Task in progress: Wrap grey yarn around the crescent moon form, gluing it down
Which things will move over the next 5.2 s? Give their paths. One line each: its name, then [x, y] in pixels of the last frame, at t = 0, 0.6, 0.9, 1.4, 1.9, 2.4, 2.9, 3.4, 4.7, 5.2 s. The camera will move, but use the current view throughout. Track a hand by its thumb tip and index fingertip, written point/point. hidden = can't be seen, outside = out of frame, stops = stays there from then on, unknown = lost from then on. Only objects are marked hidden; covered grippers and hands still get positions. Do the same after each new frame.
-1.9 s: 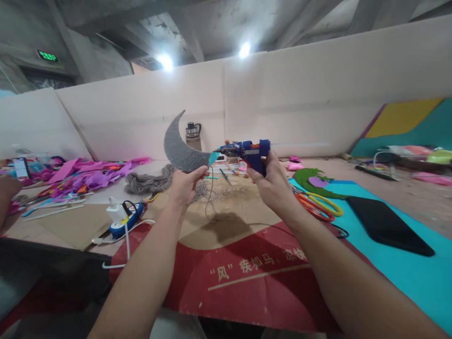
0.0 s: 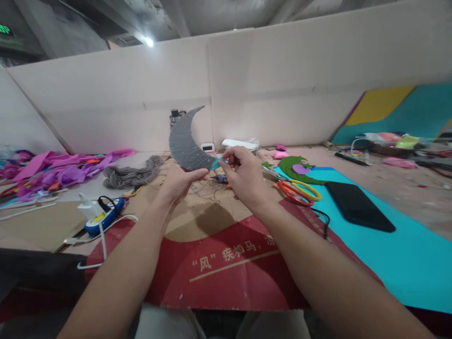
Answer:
grey yarn-wrapped crescent moon: [184, 148] [186, 150] [188, 154] [192, 158] [192, 159] [194, 163] [194, 164] [195, 163] stops
left hand: [211, 171]/[208, 162] [210, 172]/[208, 160] [210, 173]/[208, 161] [209, 177]/[207, 165] [207, 179]/[207, 167] [205, 181]/[206, 170] [208, 182]/[208, 169] [208, 181]/[207, 171] [211, 180]/[213, 162] [211, 179]/[210, 166]
right hand: [223, 161]/[223, 161] [220, 162]/[217, 156] [218, 163]/[216, 161] [218, 165]/[215, 162] [217, 170]/[212, 164] [214, 171]/[212, 166] [218, 179]/[210, 162] [217, 179]/[213, 169] [215, 176]/[214, 162] [215, 178]/[212, 158]

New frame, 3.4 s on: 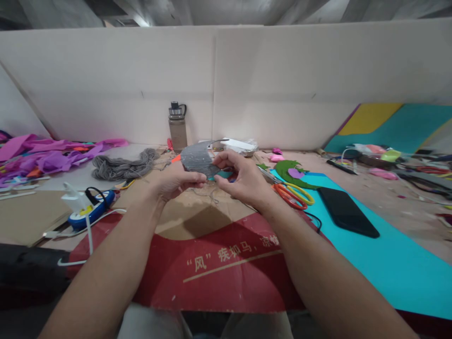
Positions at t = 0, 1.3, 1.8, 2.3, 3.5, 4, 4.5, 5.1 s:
grey yarn-wrapped crescent moon: [196, 158] [197, 159] [199, 160] [197, 157] [202, 152] [201, 155] [203, 159] [201, 169]
left hand: [208, 178]/[207, 168] [212, 177]/[214, 159] [211, 176]/[211, 163] [211, 174]/[213, 161] [206, 162]/[208, 164] [208, 160]/[205, 161] [209, 160]/[207, 161] [200, 152]/[196, 168]
right hand: [217, 177]/[214, 166] [216, 174]/[216, 159] [216, 176]/[214, 154] [218, 169]/[216, 154] [218, 165]/[220, 170] [215, 172]/[215, 166] [216, 167]/[219, 164] [223, 158]/[220, 158]

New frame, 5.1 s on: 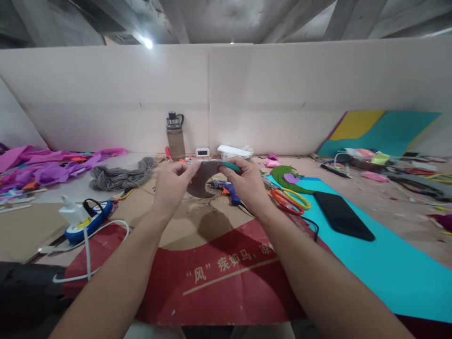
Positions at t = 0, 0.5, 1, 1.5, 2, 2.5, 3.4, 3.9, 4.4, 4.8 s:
grey yarn-wrapped crescent moon: [200, 178] [197, 185] [194, 194] [197, 199] [182, 187] [161, 184] [178, 208] [179, 209] [177, 205] [185, 191]
left hand: [198, 162]/[195, 177] [209, 163]/[210, 152] [218, 163]/[221, 156] [228, 158]/[225, 158] [202, 149]/[198, 150] [158, 144]/[157, 144] [205, 171]/[202, 170] [205, 169]/[205, 168] [166, 144]/[166, 151] [195, 157]/[194, 154]
right hand: [221, 167]/[218, 167] [217, 166]/[215, 165] [220, 163]/[218, 164] [225, 161]/[229, 166] [219, 165]/[222, 173] [223, 162]/[228, 170] [206, 174]/[205, 180] [209, 174]/[211, 182] [211, 173]/[212, 184] [218, 167]/[218, 176]

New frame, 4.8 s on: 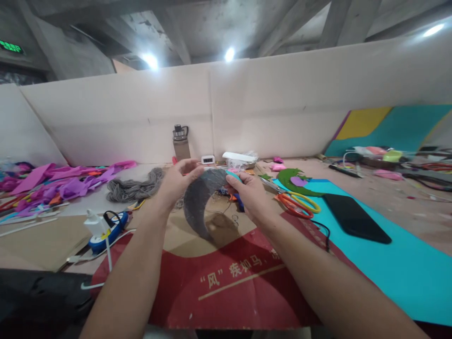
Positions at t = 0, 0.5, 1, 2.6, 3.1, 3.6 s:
grey yarn-wrapped crescent moon: [195, 200] [194, 209] [196, 170] [153, 171] [148, 172] [146, 174]
blue hot glue gun: [227, 192] [227, 192] [227, 192] [235, 195] [250, 170] [232, 171]
left hand: [203, 168]/[201, 164] [209, 173]/[206, 167] [231, 178]/[230, 181] [188, 161]/[185, 163] stops
right hand: [225, 176]/[225, 184] [223, 178]/[224, 182] [235, 168]/[236, 172] [233, 199]/[239, 199] [241, 186]/[245, 176] [226, 188]/[225, 185]

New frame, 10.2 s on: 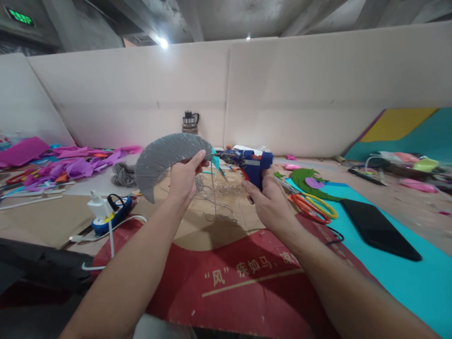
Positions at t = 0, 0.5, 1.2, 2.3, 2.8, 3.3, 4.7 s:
grey yarn-wrapped crescent moon: [158, 154] [156, 155] [159, 153] [170, 155] [172, 156] [177, 153] [184, 146]
blue hot glue gun: hidden [253, 163] [242, 186] stops
left hand: [206, 150]/[203, 154] [202, 148]/[199, 152] [206, 148]/[202, 152] [220, 156]/[219, 166] [223, 157]/[222, 162] [229, 162]/[228, 166] [233, 170]/[228, 177]

